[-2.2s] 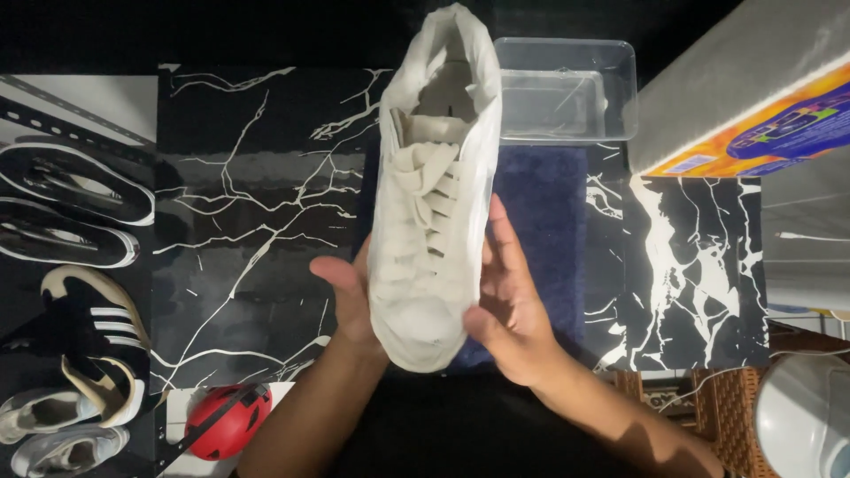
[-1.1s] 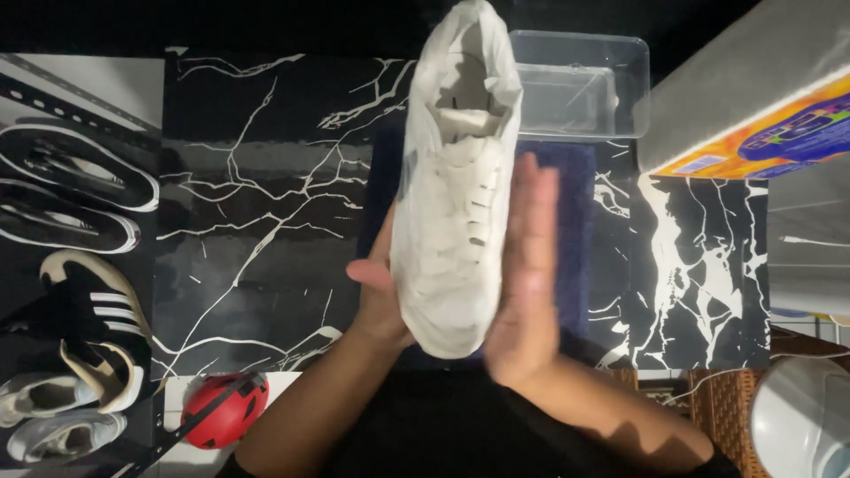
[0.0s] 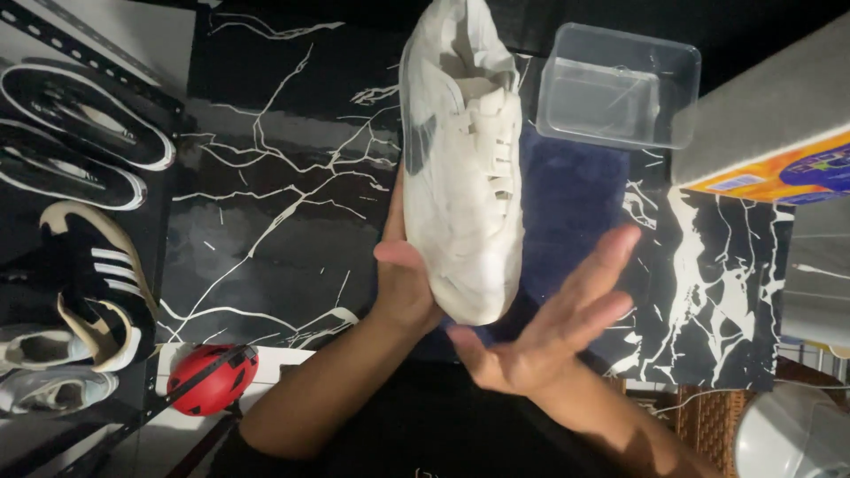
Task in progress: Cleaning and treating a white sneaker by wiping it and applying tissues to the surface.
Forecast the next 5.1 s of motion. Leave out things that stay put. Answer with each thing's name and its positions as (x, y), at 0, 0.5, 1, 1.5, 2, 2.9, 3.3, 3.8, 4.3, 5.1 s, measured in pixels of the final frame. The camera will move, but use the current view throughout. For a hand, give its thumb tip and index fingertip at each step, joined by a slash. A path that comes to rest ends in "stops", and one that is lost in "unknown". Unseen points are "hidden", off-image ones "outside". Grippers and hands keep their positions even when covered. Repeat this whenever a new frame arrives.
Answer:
white sneaker wrapped in tissue: (461, 162) (454, 156) (447, 144) (454, 146) (458, 152) (476, 160) (477, 162) (474, 164) (470, 162) (467, 162)
left hand: (382, 251)/(420, 138) (363, 240)/(421, 145) (367, 188)/(429, 148) (376, 202)/(416, 154) (378, 200)/(434, 148) (394, 198)/(447, 152) (402, 195)/(454, 158) (401, 197)/(445, 154) (394, 197)/(449, 165) (385, 197)/(454, 171)
right hand: (467, 336)/(623, 296) (463, 356)/(492, 328) (444, 356)/(430, 314) (418, 321)/(391, 267) (500, 355)/(525, 286) (471, 363)/(440, 291) (451, 366)/(425, 286) (502, 375)/(465, 300) (491, 367)/(476, 311) (525, 348)/(576, 256)

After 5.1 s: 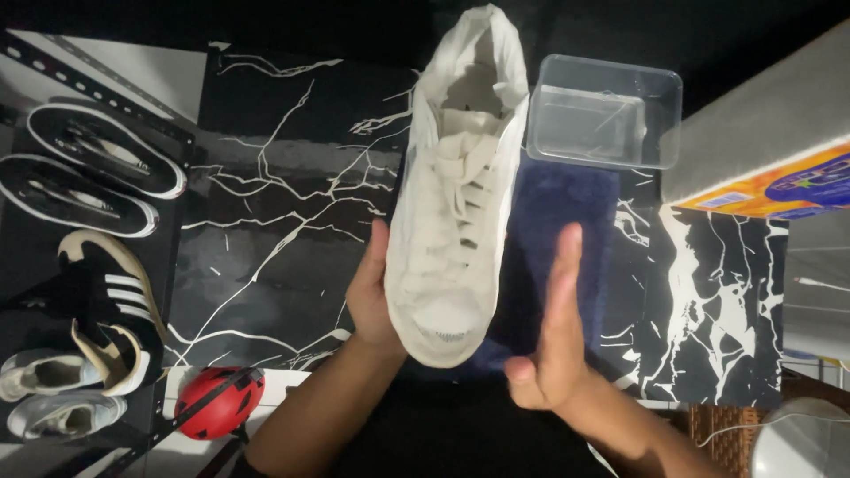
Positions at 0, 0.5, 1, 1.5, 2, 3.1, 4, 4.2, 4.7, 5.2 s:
white sneaker wrapped in tissue: (457, 189) (473, 199) (492, 216) (509, 223) (528, 216) (543, 217) (496, 226) (486, 231) (493, 236) (497, 241)
left hand: (380, 223)/(445, 197) (395, 236)/(447, 207) (410, 243)/(462, 212) (421, 255)/(464, 196) (430, 268)/(468, 195) (432, 314)/(477, 199) (427, 245)/(469, 215) (424, 243)/(472, 220) (427, 249)/(473, 226) (428, 253)/(477, 228)
right hand: (514, 367)/(557, 278) (569, 335)/(594, 224) (589, 324)/(604, 201) (624, 326)/(632, 205) (612, 294)/(564, 206) (641, 278)/(623, 208) (579, 358)/(622, 210) (628, 358)/(673, 209) (614, 357)/(670, 225) (632, 310)/(719, 183)

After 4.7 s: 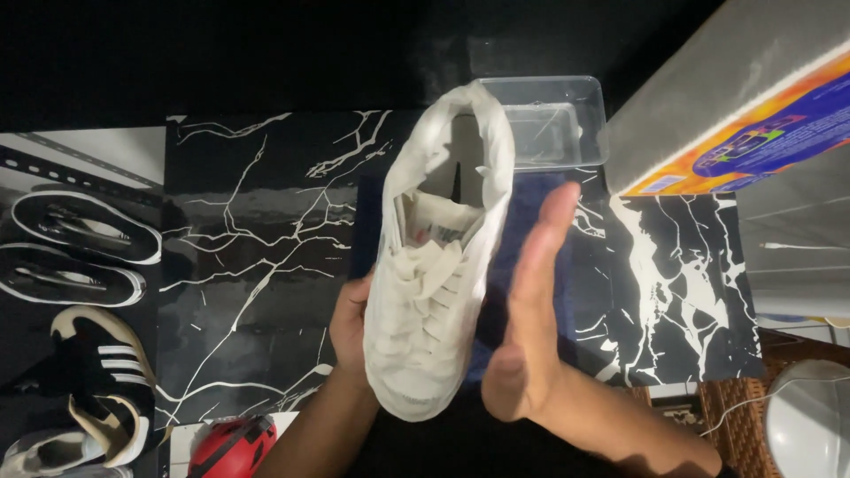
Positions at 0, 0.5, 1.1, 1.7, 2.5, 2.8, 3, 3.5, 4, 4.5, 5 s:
white sneaker wrapped in tissue: (437, 252) (441, 257) (464, 280) (464, 282) (453, 276) (438, 256) (446, 254) (436, 249) (447, 254) (442, 240) (418, 224)
left hand: (377, 275)/(419, 246) (378, 279)/(422, 248) (398, 285)/(447, 242) (398, 282)/(453, 239) (392, 280)/(435, 251) (377, 271)/(443, 239) (388, 273)/(425, 229) (380, 270)/(417, 233) (389, 276)/(427, 224) (381, 270)/(413, 220) (366, 263)/(399, 227)
right hand: (509, 348)/(537, 223) (525, 303)/(573, 180) (651, 87)/(488, 109) (585, 51)/(461, 135) (596, 66)/(473, 80) (580, 218)/(592, 125) (511, 314)/(547, 174) (552, 255)/(604, 162) (568, 213)/(610, 123) (546, 237)/(592, 157) (554, 237)/(548, 175)

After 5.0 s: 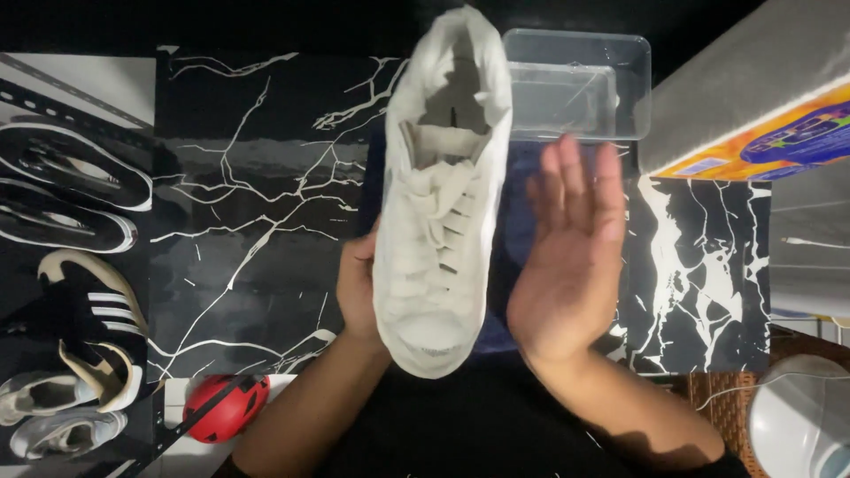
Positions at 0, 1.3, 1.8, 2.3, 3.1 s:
left hand: (382, 233)/(419, 195) (363, 234)/(399, 174) (362, 236)/(398, 171) (363, 232)/(401, 177) (362, 236)/(396, 171)
right hand: (607, 224)/(602, 152) (493, 277)/(447, 292) (519, 267)/(457, 261) (505, 281)/(453, 268) (512, 287)/(466, 269)

